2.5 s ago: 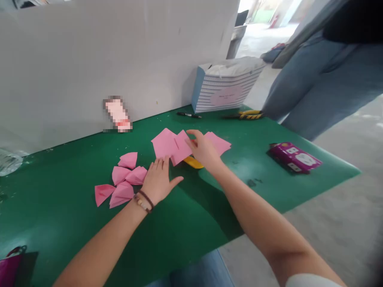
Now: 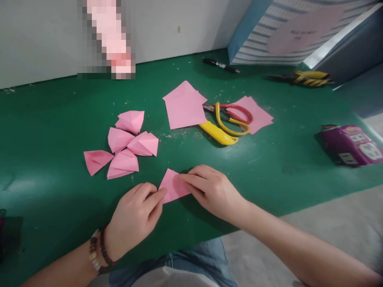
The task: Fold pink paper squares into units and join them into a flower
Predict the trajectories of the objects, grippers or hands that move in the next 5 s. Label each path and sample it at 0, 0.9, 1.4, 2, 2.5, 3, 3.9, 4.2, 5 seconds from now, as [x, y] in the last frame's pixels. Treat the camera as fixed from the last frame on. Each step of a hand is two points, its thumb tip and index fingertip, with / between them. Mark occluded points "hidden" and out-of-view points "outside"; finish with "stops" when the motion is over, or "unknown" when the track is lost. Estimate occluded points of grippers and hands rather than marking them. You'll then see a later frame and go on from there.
left hand: [159, 197]/[170, 191] [161, 201]/[165, 197] [164, 200]/[174, 188] [161, 198]/[174, 190] [159, 202]/[180, 191] [158, 199]/[179, 190] [149, 190]/[176, 178] [151, 192]/[175, 178] [158, 194]/[173, 179]
right hand: [189, 180]/[179, 178] [190, 180]/[177, 178] [199, 187]/[187, 180] [192, 234]/[181, 205] [201, 227]/[196, 206] [200, 225]/[194, 202] [175, 198]/[175, 203] [160, 203]/[159, 209] [176, 193]/[174, 192]

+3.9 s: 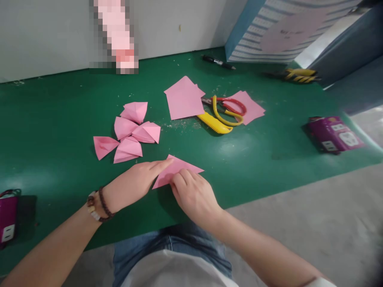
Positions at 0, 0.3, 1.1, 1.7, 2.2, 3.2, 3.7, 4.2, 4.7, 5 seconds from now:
pink paper square: [175, 170] [176, 168] [172, 170] [172, 166] [183, 173] [169, 169] stops
left hand: [152, 172]/[176, 161] [153, 173]/[175, 161] [160, 175]/[174, 162] [166, 172]/[173, 152] [162, 179]/[165, 183] [160, 175]/[167, 176] [161, 175]/[170, 170] [160, 175]/[168, 171] [161, 174]/[168, 171] [164, 174]/[169, 168]
right hand: [175, 180]/[175, 184] [162, 184]/[161, 189] [177, 173]/[174, 173] [186, 179]/[184, 180] [198, 193]/[186, 180] [178, 162]/[175, 164] stops

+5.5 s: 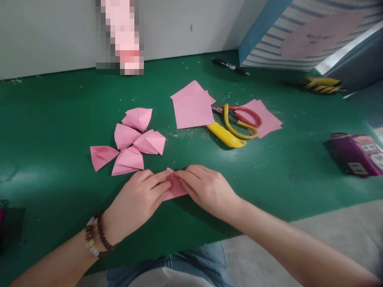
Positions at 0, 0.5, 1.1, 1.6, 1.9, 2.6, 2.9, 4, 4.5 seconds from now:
left hand: [166, 190]/[173, 184] [169, 193]/[173, 184] [170, 198]/[173, 182] [169, 199]/[173, 182] [168, 198]/[173, 182] [161, 190]/[171, 183] [161, 190]/[171, 182] [160, 198]/[172, 184] [160, 198]/[180, 187]
right hand: [182, 178]/[178, 177] [186, 186]/[183, 186] [184, 209]/[174, 200] [197, 206]/[190, 194] [219, 198]/[215, 188] [165, 198]/[165, 195] [159, 199]/[161, 199] [205, 184]/[203, 182] [195, 192]/[198, 191]

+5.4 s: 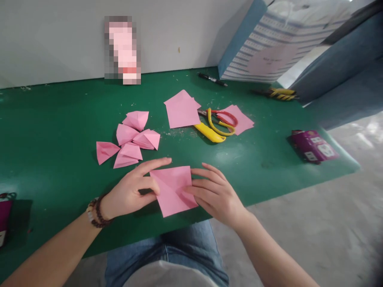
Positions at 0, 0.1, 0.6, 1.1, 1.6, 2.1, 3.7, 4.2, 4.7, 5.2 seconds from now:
left hand: [156, 185]/[157, 196] [154, 185]/[156, 195] [169, 193]/[160, 201] [159, 190]/[168, 187] [163, 196]/[173, 190] [161, 196]/[171, 189] [162, 194]/[169, 194] unknown
right hand: [196, 190]/[183, 191] [196, 188]/[185, 190] [187, 184]/[187, 187] [185, 177]/[182, 178] [183, 175]/[182, 177] [183, 175]/[181, 176] [186, 176]/[183, 171] [177, 230]/[170, 229] [191, 215]/[188, 212] [185, 191]/[183, 193]

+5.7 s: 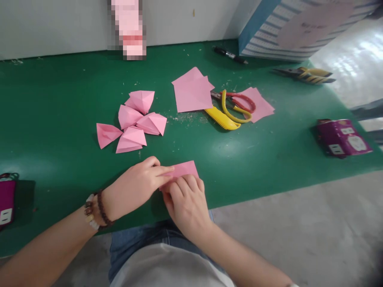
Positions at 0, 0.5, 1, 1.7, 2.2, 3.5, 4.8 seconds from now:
pink paper square: [178, 173] [178, 174] [177, 174] [182, 177] [169, 192] [178, 175] [176, 177]
left hand: [163, 181]/[173, 179] [168, 183]/[173, 183] [164, 183]/[172, 183] [166, 175]/[175, 172] [164, 178]/[173, 176] [167, 178]/[165, 188] [161, 180]/[170, 178]
right hand: [165, 186]/[166, 192] [183, 208]/[174, 198] [210, 198]/[208, 194] [200, 188]/[199, 193] [201, 195]/[195, 194] [192, 173]/[190, 167] [190, 173]/[184, 173]

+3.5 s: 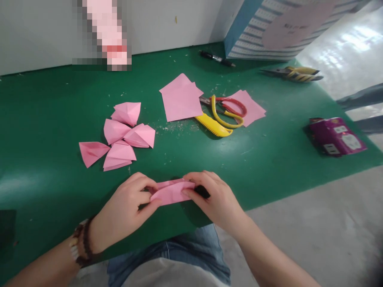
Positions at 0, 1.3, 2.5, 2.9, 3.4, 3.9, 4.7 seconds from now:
left hand: [159, 196]/[158, 206] [154, 197]/[164, 194] [152, 198]/[168, 189] [151, 197]/[168, 189] [152, 199]/[166, 192] [150, 199]/[165, 193] [156, 200]/[163, 195]
right hand: [186, 187]/[183, 181] [184, 188]/[177, 187] [184, 188]/[178, 187] [183, 188]/[177, 188] [185, 235]/[175, 226] [172, 259]/[164, 232] [211, 219]/[209, 216]

